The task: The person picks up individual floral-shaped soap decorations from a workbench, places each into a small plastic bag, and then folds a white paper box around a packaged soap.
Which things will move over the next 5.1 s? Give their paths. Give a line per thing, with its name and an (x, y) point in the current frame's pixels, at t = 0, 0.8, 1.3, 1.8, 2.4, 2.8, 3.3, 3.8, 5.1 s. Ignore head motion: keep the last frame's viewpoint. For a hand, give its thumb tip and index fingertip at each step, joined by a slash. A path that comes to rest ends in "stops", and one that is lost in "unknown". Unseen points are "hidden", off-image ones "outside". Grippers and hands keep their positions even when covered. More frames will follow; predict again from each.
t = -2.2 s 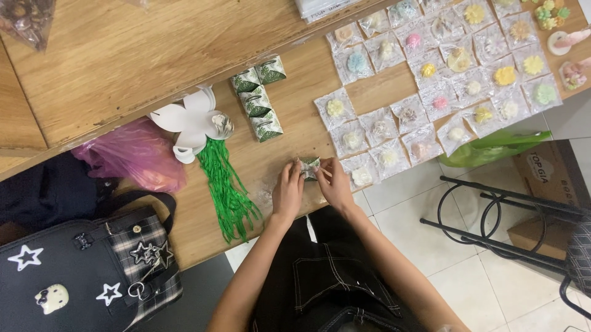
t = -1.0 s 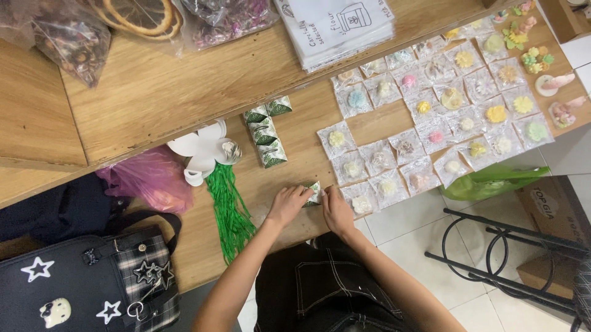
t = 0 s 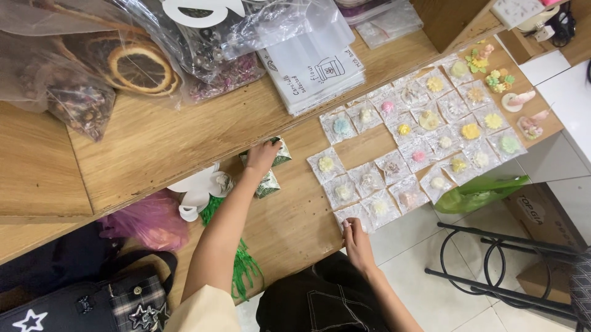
green leaf-patterned folded gift box: (280, 152) (277, 166) stops
petal-flap paper box, white with green leaf print: (199, 186) (199, 186) (199, 187) (205, 197) (291, 233) (289, 236) (286, 234) (292, 235) (469, 296)
left hand: (272, 150)/(278, 144) (238, 206)/(227, 202) (195, 218)/(185, 216) (198, 226)/(186, 218) (278, 288)/(274, 272) (265, 273)/(266, 255) (272, 260)/(270, 246) (283, 262)/(280, 248) outside/(515, 320)
right hand: (346, 223)/(345, 223) (312, 225)/(310, 223) (287, 255)/(286, 253) (308, 253)/(306, 252) (326, 242)/(303, 243) (308, 258)/(319, 239) (312, 258)/(322, 242) (329, 274)/(329, 261) (490, 313)/(475, 304)

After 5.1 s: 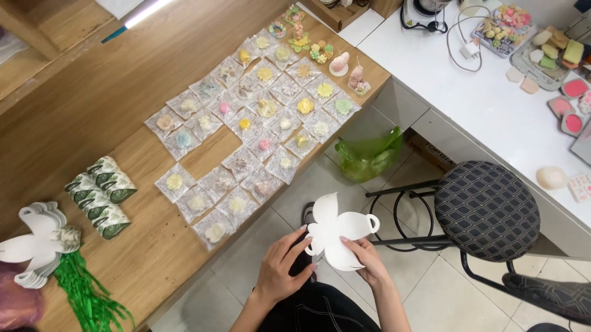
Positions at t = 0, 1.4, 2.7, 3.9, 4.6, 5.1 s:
petal-flap paper box, white with green leaf print: (334, 232) (377, 194) (292, 208) (192, 257) (159, 266) (165, 266)
bagged yellow flower soap: (325, 90) (318, 104) (236, 248) (162, 271) stops
left hand: (313, 262)/(309, 239) (320, 105)/(326, 99) (231, 250)/(233, 249) (160, 271)/(159, 271) (144, 279)/(120, 281) (164, 290)/(163, 295)
right hand: (342, 240)/(339, 238) (387, 189)/(387, 196) (310, 203)/(304, 203) (198, 257)/(205, 245) (179, 282)/(157, 278) (173, 283)/(164, 274)

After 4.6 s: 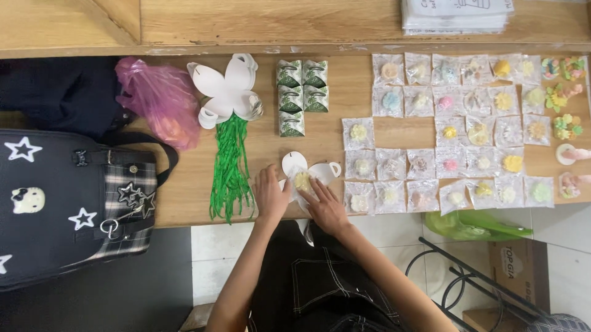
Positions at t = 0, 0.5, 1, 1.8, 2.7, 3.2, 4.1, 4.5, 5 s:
left hand: (289, 180)/(275, 165) (279, 194)/(271, 195) (287, 193)/(277, 190) (307, 191)/(303, 166) (304, 189)/(305, 185) (306, 189)/(304, 187) (304, 193)/(302, 176) (308, 195)/(308, 176) (310, 187)/(311, 178)
right hand: (309, 208)/(299, 189) (307, 205)/(305, 192) (319, 187)/(336, 177) (312, 191)/(309, 173) (315, 189)/(310, 181) (323, 190)/(319, 180) (324, 188)/(319, 179) (323, 189)/(322, 183) (322, 186)/(324, 178)

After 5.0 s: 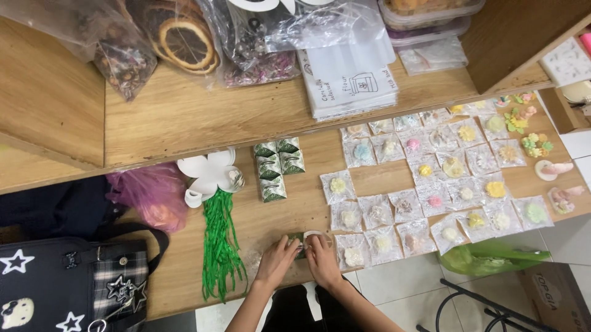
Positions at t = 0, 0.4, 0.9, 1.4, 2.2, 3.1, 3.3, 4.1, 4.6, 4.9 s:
petal-flap paper box, white with green leaf print: (299, 244) (298, 237) (289, 239) (286, 242) (293, 239) (295, 240) (296, 239) (301, 240) (302, 187) (292, 187)
left hand: (296, 252)/(296, 242) (288, 251)/(301, 237) (293, 255)/(291, 255) (252, 255)/(251, 247) (287, 249)/(284, 233) (296, 252)/(296, 236) (294, 246)/(293, 237) (294, 242)/(305, 236) (297, 186)/(313, 179) (288, 185)/(297, 179)
right hand: (307, 248)/(308, 240) (310, 242)/(311, 233) (310, 250)/(299, 233) (303, 246)/(299, 242) (305, 245)/(303, 236) (303, 243)/(304, 236) (305, 240)/(307, 235) (310, 237)/(314, 235) (335, 225)/(336, 226) (342, 230)/(342, 231)

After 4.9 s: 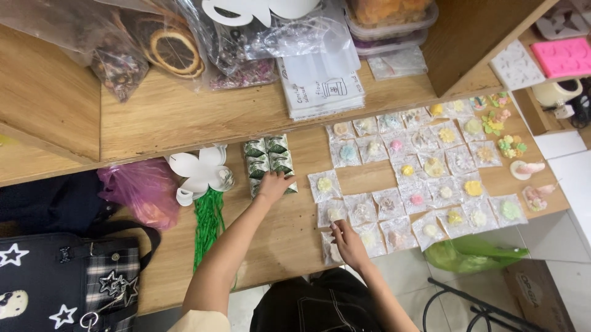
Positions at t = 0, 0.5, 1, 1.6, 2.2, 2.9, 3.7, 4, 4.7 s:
white petal-flap paper box template: (200, 172) (200, 172) (200, 172) (200, 172) (206, 183) (245, 209) (282, 249) (293, 245) (457, 295)
left hand: (282, 182)/(291, 175) (298, 179)/(291, 167) (171, 176)/(164, 173) (200, 218)/(178, 202) (192, 205)/(185, 198) (224, 249)/(215, 230) (267, 276)/(268, 263) (273, 280)/(272, 266) (437, 307)/(436, 290)
right hand: (333, 226)/(333, 226) (316, 204)/(312, 199) (296, 201)/(293, 199) (250, 247)/(251, 243) (264, 257)/(264, 254) (296, 238)/(300, 222) (289, 286)/(302, 275) (322, 268)/(332, 263) (516, 309)/(499, 304)

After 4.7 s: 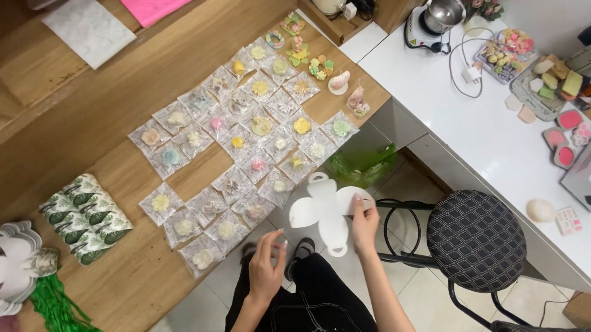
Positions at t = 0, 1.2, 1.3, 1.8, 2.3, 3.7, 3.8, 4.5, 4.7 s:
white petal-flap paper box template: (328, 210) (382, 166) (382, 165) (372, 176) (291, 219) (171, 292) (169, 291) (174, 287) (168, 282)
bagged white flower soap: (284, 108) (283, 104) (285, 102) (277, 111) (204, 210) (153, 294) (151, 292) (156, 292) (144, 296)
left hand: (284, 246)/(280, 232) (279, 118)/(277, 123) (281, 116)/(278, 118) (263, 121)/(268, 118) (209, 213)/(208, 206) (197, 282)/(176, 261) (189, 285)/(166, 265) (161, 292)/(159, 286) (154, 274)/(147, 264)
right hand: (359, 197)/(352, 199) (411, 157)/(406, 161) (410, 156)/(405, 160) (399, 164)/(395, 165) (319, 199)/(315, 198) (187, 286)/(172, 273) (193, 291)/(172, 283) (202, 291)/(183, 282) (189, 268)/(184, 246)

